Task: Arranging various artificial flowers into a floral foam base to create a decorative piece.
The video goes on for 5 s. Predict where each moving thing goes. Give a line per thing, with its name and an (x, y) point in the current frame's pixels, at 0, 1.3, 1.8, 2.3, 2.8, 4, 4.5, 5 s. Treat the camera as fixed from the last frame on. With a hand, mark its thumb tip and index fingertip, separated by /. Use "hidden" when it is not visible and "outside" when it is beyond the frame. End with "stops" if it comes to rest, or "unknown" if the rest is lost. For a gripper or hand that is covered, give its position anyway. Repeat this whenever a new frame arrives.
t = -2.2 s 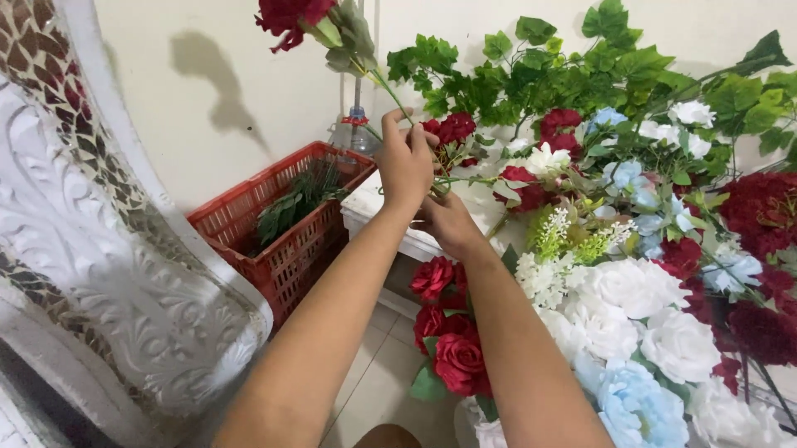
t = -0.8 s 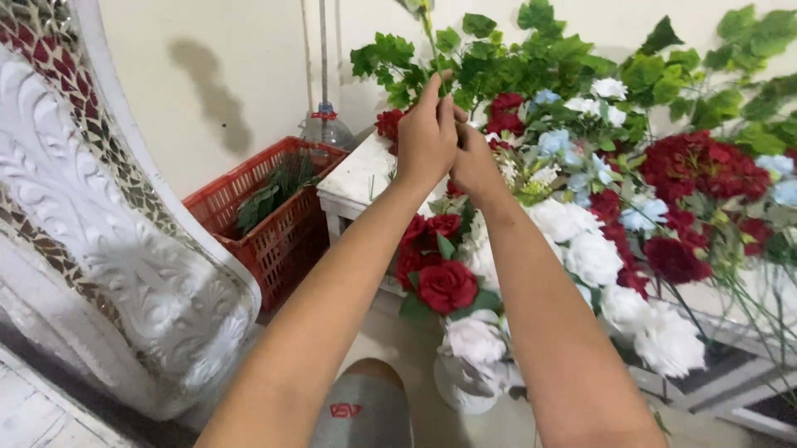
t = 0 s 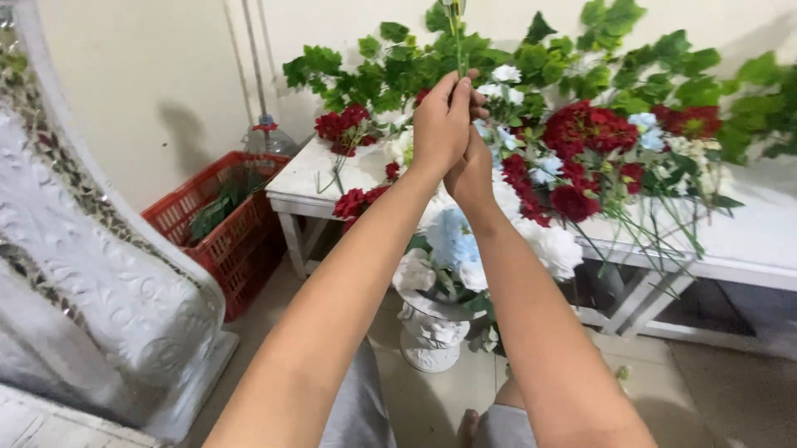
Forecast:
dark red peony stem: (456, 31) (505, 129) (481, 157) (497, 187) (500, 195) (474, 224) (462, 249) (458, 257)
left hand: (466, 84)/(479, 75) (506, 217)/(514, 226) (490, 255)/(479, 283) (472, 273)/(473, 272) (460, 251)/(462, 255) (465, 230)/(476, 221) (467, 231)/(476, 224) (466, 208)/(479, 221)
right hand: (441, 142)/(443, 124) (493, 198)/(503, 187) (494, 233)/(497, 230) (481, 246)/(489, 233) (480, 246)/(484, 239) (471, 271)/(475, 260) (469, 282)/(466, 275) (460, 287)/(460, 286)

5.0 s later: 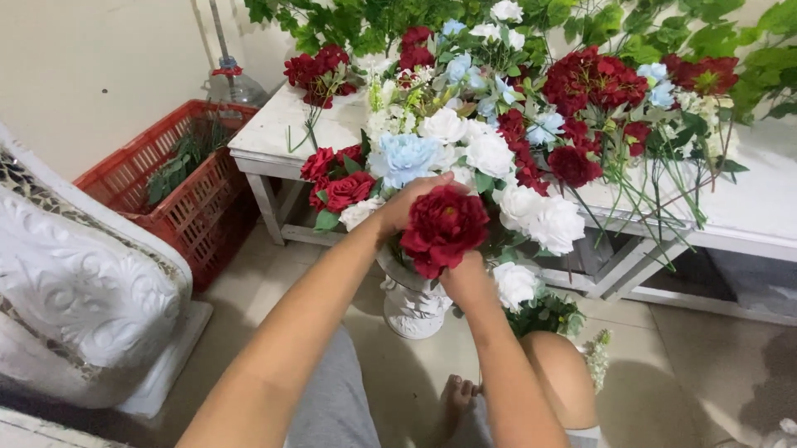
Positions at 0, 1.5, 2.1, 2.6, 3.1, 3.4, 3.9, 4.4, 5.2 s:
dark red peony stem: (443, 229) (418, 235) (417, 231) (428, 244) stops
left hand: (453, 174)/(469, 189) (447, 161)/(469, 182) (443, 153)/(476, 178) (443, 163)/(472, 182) (442, 149)/(474, 154) (429, 108)/(444, 105) (432, 109)/(441, 101) (415, 146)/(415, 137) (411, 165)/(405, 174)
right hand: (445, 263)/(445, 261) (425, 269)/(426, 278) (426, 265)/(426, 271) (439, 265)/(443, 268) (464, 195)/(462, 192) (448, 147)/(448, 137) (429, 144)/(426, 139) (436, 151)/(429, 156) (429, 171)/(418, 173)

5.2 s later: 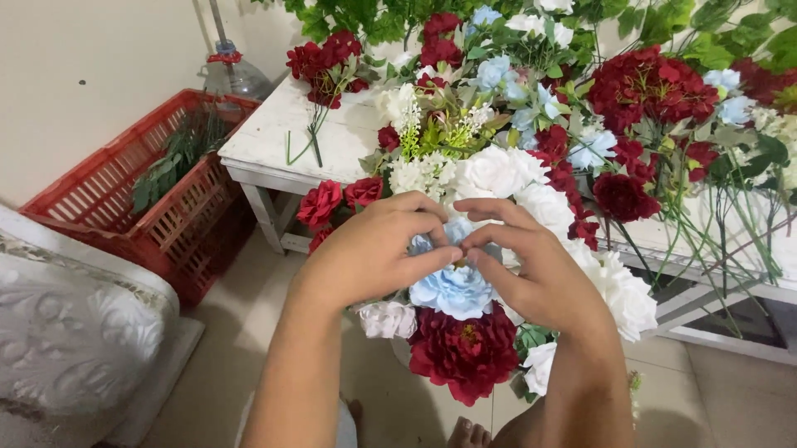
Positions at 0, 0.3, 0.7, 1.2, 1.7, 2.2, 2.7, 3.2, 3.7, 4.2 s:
left hand: (450, 258)/(440, 261) (435, 270)/(441, 260) (433, 264)/(448, 256) (440, 268)/(439, 260) (452, 256)/(444, 257) (448, 261)/(447, 251) (445, 262)/(443, 257) (440, 263)/(439, 259) (452, 265)/(453, 251) (455, 249)/(446, 247)
right hand: (473, 257)/(457, 260) (471, 269)/(459, 260) (477, 272)/(461, 269) (473, 277)/(470, 268) (472, 270)/(467, 262) (477, 269)/(473, 251) (480, 258)/(468, 247) (478, 267)/(467, 245) (471, 271)/(474, 261) (473, 259)/(468, 255)

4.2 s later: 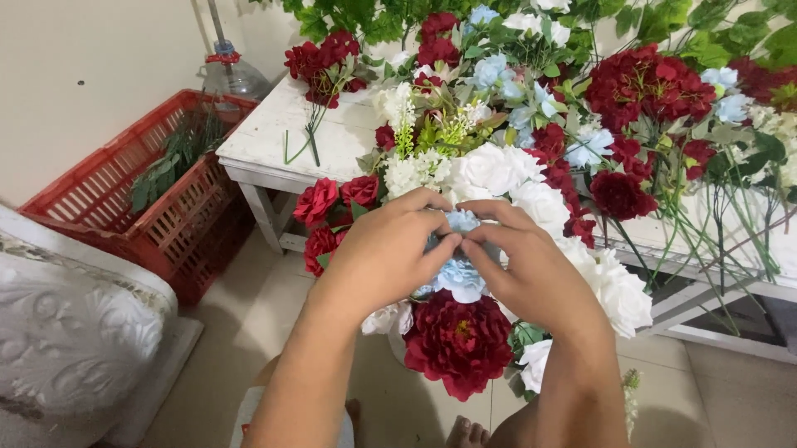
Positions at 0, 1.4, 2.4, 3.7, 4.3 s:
light blue peony: (458, 259) (460, 275) (457, 274) (466, 280) (470, 290)
left hand: (448, 245)/(440, 243) (431, 288)/(439, 249) (429, 271)/(437, 244) (441, 270)/(443, 251) (471, 275)/(443, 268)
right hand: (467, 254)/(461, 252) (467, 297)/(458, 249) (472, 292)/(465, 252) (475, 268)/(471, 258) (488, 269)/(470, 262)

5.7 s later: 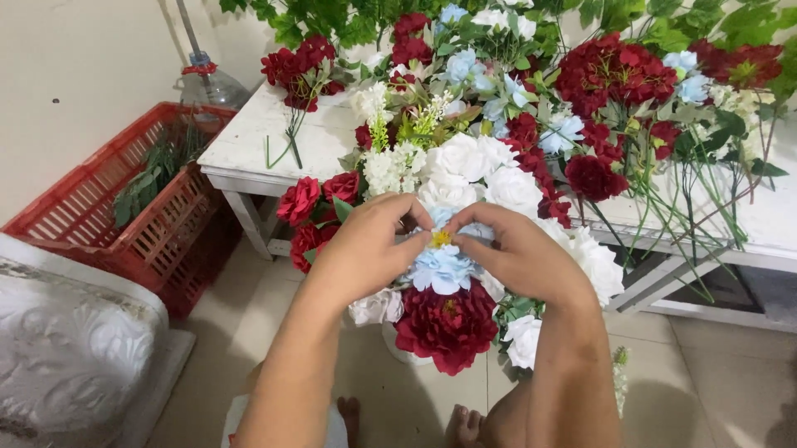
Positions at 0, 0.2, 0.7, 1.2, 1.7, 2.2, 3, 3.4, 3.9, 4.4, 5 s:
light blue peony: (441, 253) (441, 252) (441, 252) (444, 254) (444, 251) (442, 248) (443, 255) (438, 247) (464, 222) (464, 222) hidden
left hand: (427, 233)/(426, 232) (428, 230)/(426, 233) (433, 232)/(429, 234) (433, 234)/(430, 233) (426, 237)/(429, 233) (424, 236)/(428, 228) (425, 240)/(437, 235) (423, 224)/(422, 218) (286, 128)/(286, 103) (191, 58)/(190, 30) (233, 96)/(232, 84)
right hand: (463, 241)/(449, 235) (458, 237)/(446, 236) (458, 240)/(448, 240) (460, 240)/(450, 239) (466, 242)/(452, 240) (464, 237)/(450, 236) (464, 247)/(451, 240) (446, 234)/(435, 208) (299, 135)/(291, 93) (214, 58)/(218, 31) (241, 76)/(243, 75)

